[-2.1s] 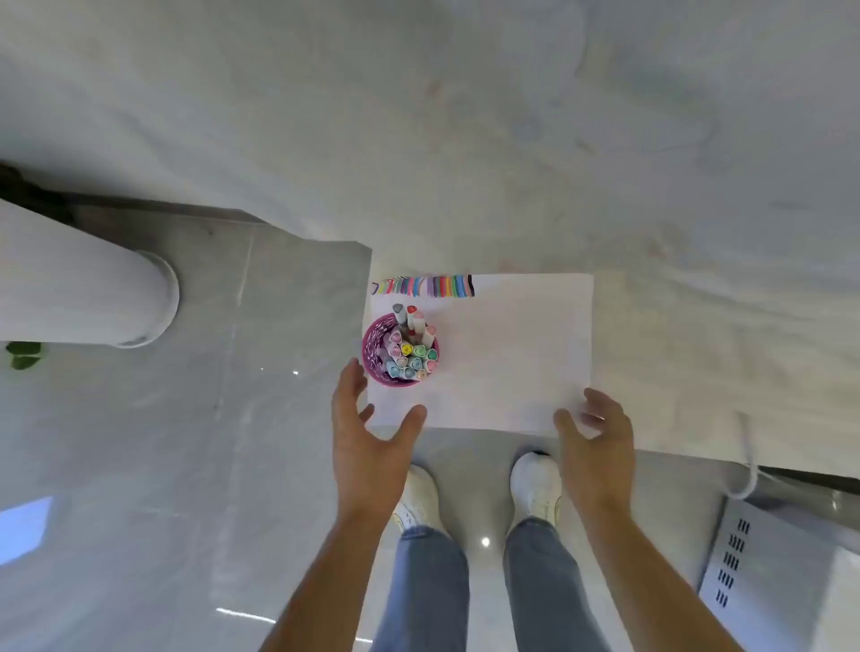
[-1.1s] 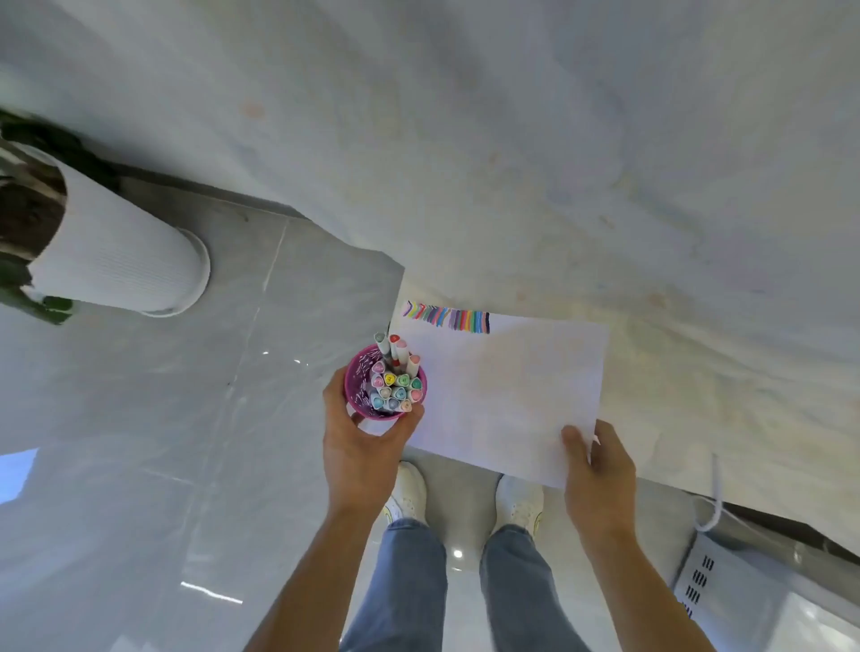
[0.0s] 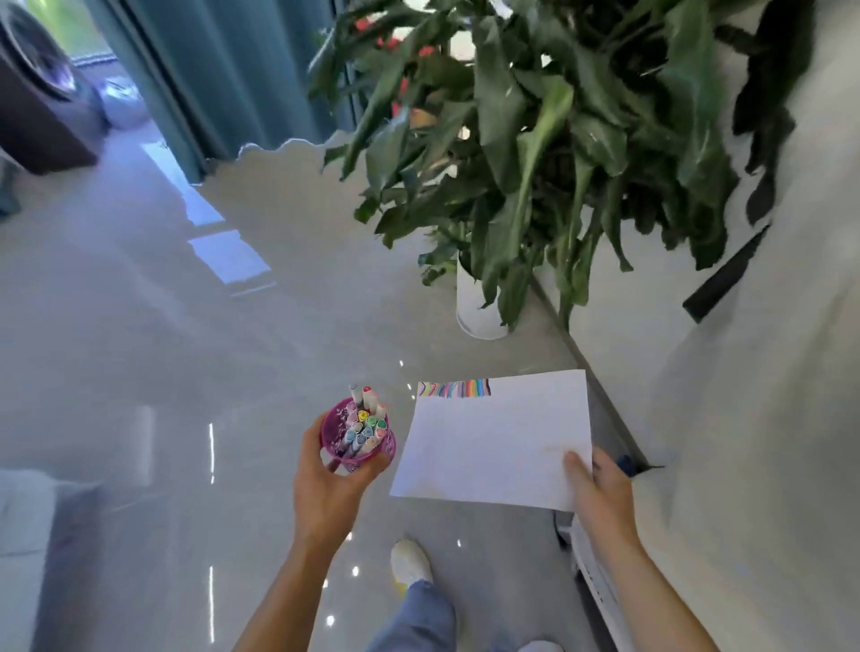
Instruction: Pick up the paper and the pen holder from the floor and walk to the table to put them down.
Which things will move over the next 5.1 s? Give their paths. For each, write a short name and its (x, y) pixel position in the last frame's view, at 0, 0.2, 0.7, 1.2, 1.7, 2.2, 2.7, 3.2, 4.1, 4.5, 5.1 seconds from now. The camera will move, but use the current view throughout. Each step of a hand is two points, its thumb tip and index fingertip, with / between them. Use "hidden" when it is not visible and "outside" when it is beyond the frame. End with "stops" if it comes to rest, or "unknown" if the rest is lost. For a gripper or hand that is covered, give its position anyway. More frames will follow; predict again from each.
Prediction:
white paper with colored stripes: (494, 438) (432, 408) (317, 344) (213, 267) (107, 241) (2, 231) outside outside outside outside outside
magenta pen holder: (356, 436) (279, 417) (143, 384) (53, 312) outside outside outside outside outside outside outside
bunch of white colored markers: (363, 423) (285, 403) (146, 370) (54, 302) outside outside outside outside outside outside outside
left hand: (387, 462)/(341, 414) (316, 439)/(267, 398) (183, 391)/(125, 372) (103, 309)/(36, 309) outside outside outside outside outside outside outside
right hand: (565, 453)/(558, 452) (495, 411)/(487, 412) (361, 323)/(356, 326) (242, 227)/(236, 231) (124, 198)/(115, 199) (10, 185)/(4, 186) outside outside outside outside outside

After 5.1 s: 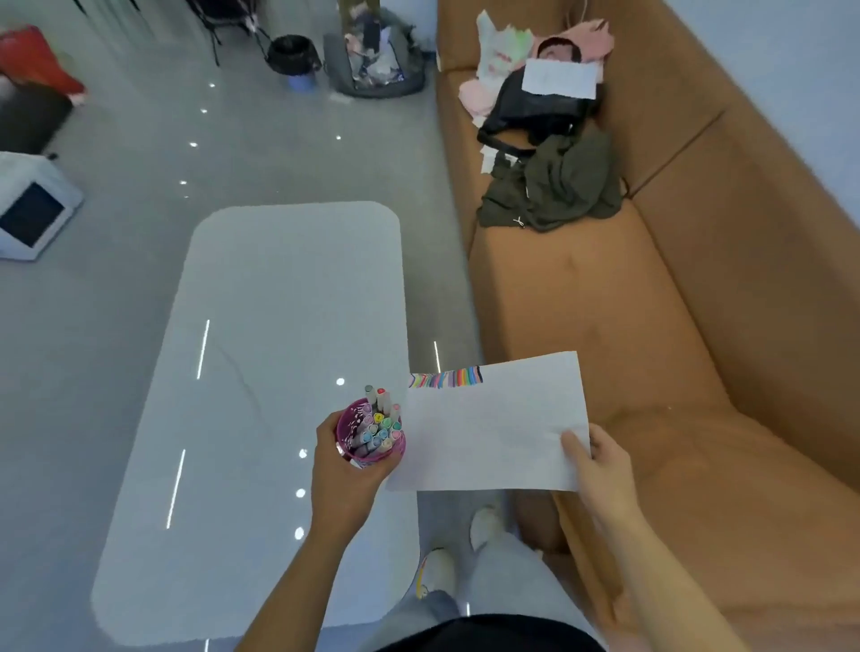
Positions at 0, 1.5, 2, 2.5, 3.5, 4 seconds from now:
white paper with colored stripes: (492, 426) (341, 330) (342, 332) (352, 384) (372, 379) (374, 378)
magenta pen holder: (368, 434) (301, 399) (334, 394) (342, 423) (382, 411) (380, 415)
bunch of white colored markers: (378, 422) (296, 392) (327, 389) (337, 418) (365, 410) (366, 412)
left hand: (406, 454)/(358, 415) (327, 375)/(279, 406) (350, 368)/(320, 407) (355, 404)/(330, 433) (386, 399)/(361, 424) (389, 400)/(363, 430)
right hand: (568, 440)/(561, 436) (353, 283)/(355, 287) (343, 288)/(346, 290) (356, 347)/(356, 351) (385, 350)/(371, 344) (388, 377)/(372, 375)

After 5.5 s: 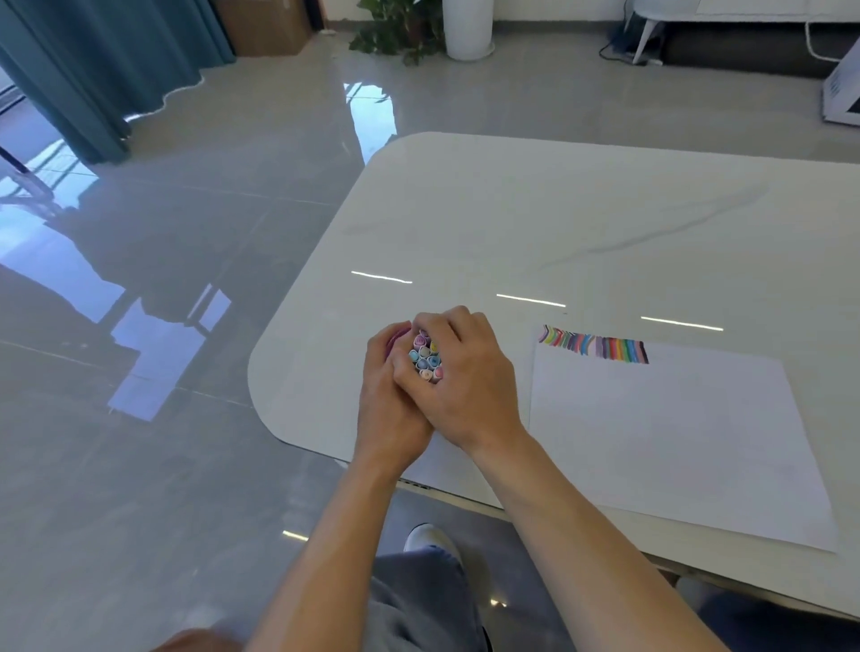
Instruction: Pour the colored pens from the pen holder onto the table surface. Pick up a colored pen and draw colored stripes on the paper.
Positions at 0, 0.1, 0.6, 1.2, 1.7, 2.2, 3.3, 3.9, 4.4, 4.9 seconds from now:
white paper with colored stripes: (672, 433) (672, 433) (672, 433) (672, 433) (672, 433) (672, 433) (672, 433) (715, 437) (724, 450) (711, 450)
bunch of white colored markers: (426, 355) (424, 355) (422, 346) (458, 337) (495, 374) (495, 373) (502, 372) (495, 377) stops
white marker with pale pink band: hidden hidden hidden hidden hidden hidden (553, 499) (614, 480) (618, 449) (640, 416)
left hand: (453, 375)/(425, 328) (452, 371)/(425, 327) (456, 371)/(420, 321) (463, 388)/(402, 308) (419, 373)/(385, 296) (503, 398)/(499, 341) (509, 396)/(509, 354) (617, 489)/(604, 474) (634, 460)/(618, 447) (654, 415)/(640, 378)
right hand: (400, 350)/(415, 325) (405, 340)/(412, 328) (410, 329)/(420, 322) (513, 279)/(498, 298) (556, 342)/(541, 362) (544, 342)/(530, 356) (582, 385)/(573, 356) (656, 438)/(645, 417) (661, 472)/(655, 444) (659, 430)/(650, 414)

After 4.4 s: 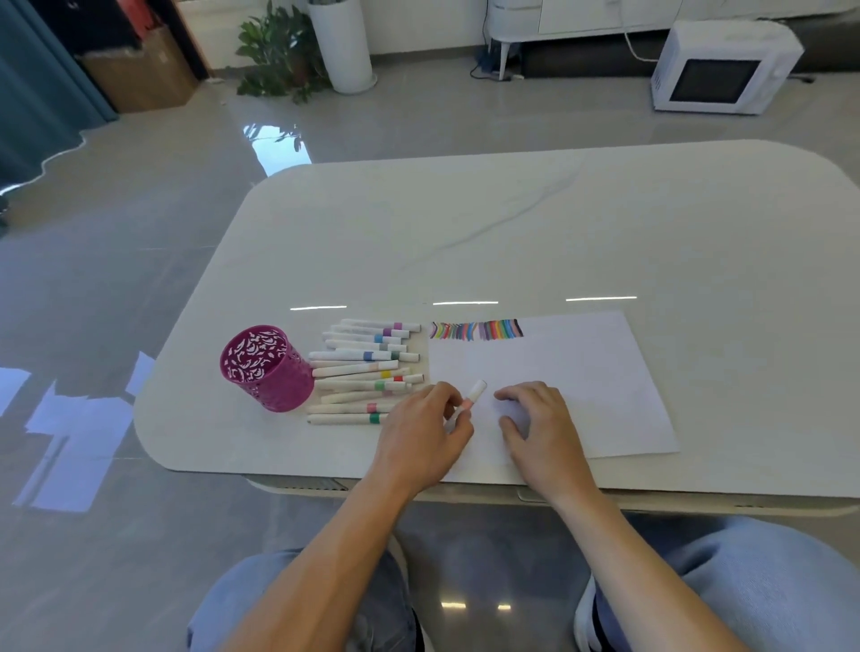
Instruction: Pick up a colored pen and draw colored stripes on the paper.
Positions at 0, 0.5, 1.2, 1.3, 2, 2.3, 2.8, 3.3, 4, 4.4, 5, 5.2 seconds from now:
white paper with colored stripes: (548, 387) (530, 384) stops
white marker with pale pink band: (464, 405) (469, 372) (511, 366) (509, 366) (543, 336) (552, 338) (562, 331) (555, 333) (549, 334) (556, 333) stops
left hand: (471, 409)/(462, 403) (476, 368)/(465, 342) (483, 361)/(492, 367) (480, 360)/(489, 366) (488, 356)/(495, 350) (499, 368)/(506, 364) (505, 373)/(512, 370) (505, 374)/(511, 368) (506, 370)/(510, 366) (505, 374)/(509, 370) (499, 369)/(505, 359) (500, 364)/(506, 358)
right hand: (501, 415)/(495, 394) (478, 379)/(470, 368) (496, 361)/(514, 376) (493, 361)/(515, 376) (534, 325)/(527, 326) (560, 328)/(535, 318) (534, 322)/(532, 320) (524, 327)/(544, 333) stops

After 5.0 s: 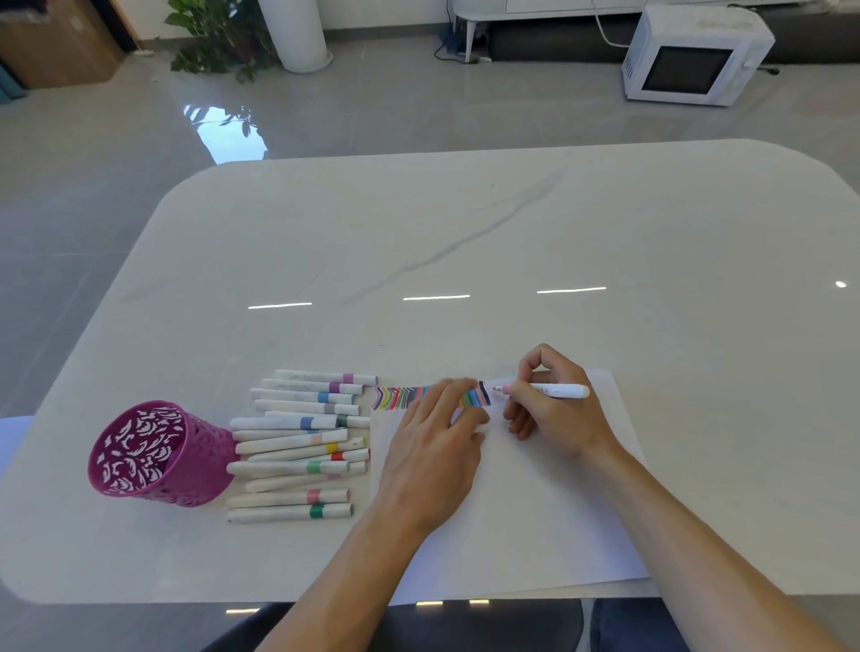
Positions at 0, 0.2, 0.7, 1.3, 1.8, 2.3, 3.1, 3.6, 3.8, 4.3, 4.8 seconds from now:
white marker with pale pink band: (544, 390) (544, 389) (533, 395) (528, 395) (533, 398) (540, 397) (550, 381) (559, 386) (540, 395) (510, 398) (424, 392)
left hand: (475, 436)/(482, 424) (475, 431)/(483, 422) (473, 427)/(481, 415) (473, 427)/(481, 411) (473, 427)/(482, 411) (475, 426)/(482, 414) (477, 427)/(483, 417) (459, 405)/(481, 408) (459, 414)/(484, 410) (444, 410)/(466, 435) (412, 396)/(412, 389)
right hand: (509, 385)/(524, 387) (508, 383)/(524, 385) (498, 382)/(520, 390) (496, 385)/(518, 394) (500, 392)/(522, 396) (508, 398)/(528, 400) (511, 370)/(530, 377) (538, 373)/(528, 391) (519, 388)/(511, 401) (489, 392)/(483, 408) (476, 397)/(470, 401)

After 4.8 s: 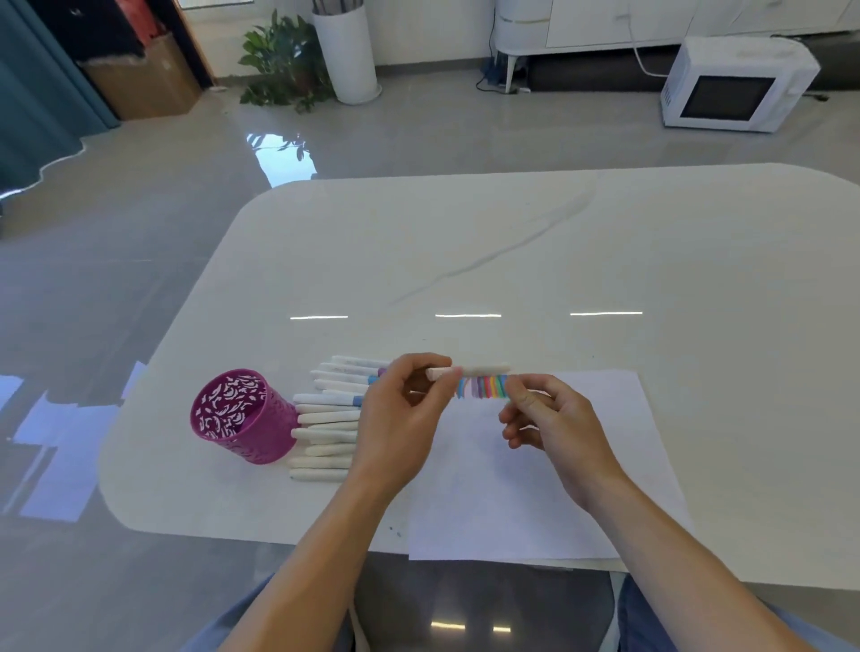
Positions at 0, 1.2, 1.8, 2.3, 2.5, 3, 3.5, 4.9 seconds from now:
white marker with pale pink band: (464, 372) hidden (253, 405) stops
white marker with light green band: (327, 434) (327, 434) (352, 435) (445, 381) (482, 416) (529, 407) (555, 411) (560, 386)
left hand: (454, 371)/(455, 365) (296, 375)/(280, 341) (380, 428)/(384, 415) (442, 387)/(454, 351) (474, 386)/(482, 359) (507, 403)/(514, 410) (522, 397)/(524, 415) (509, 417)/(513, 409)
right hand: (509, 379)/(503, 385) (490, 416)/(488, 410) (494, 416)/(491, 409) (481, 414)/(478, 407) (472, 412)/(474, 394) (518, 413)/(525, 413) (534, 409)/(560, 424) (570, 381)/(543, 366)

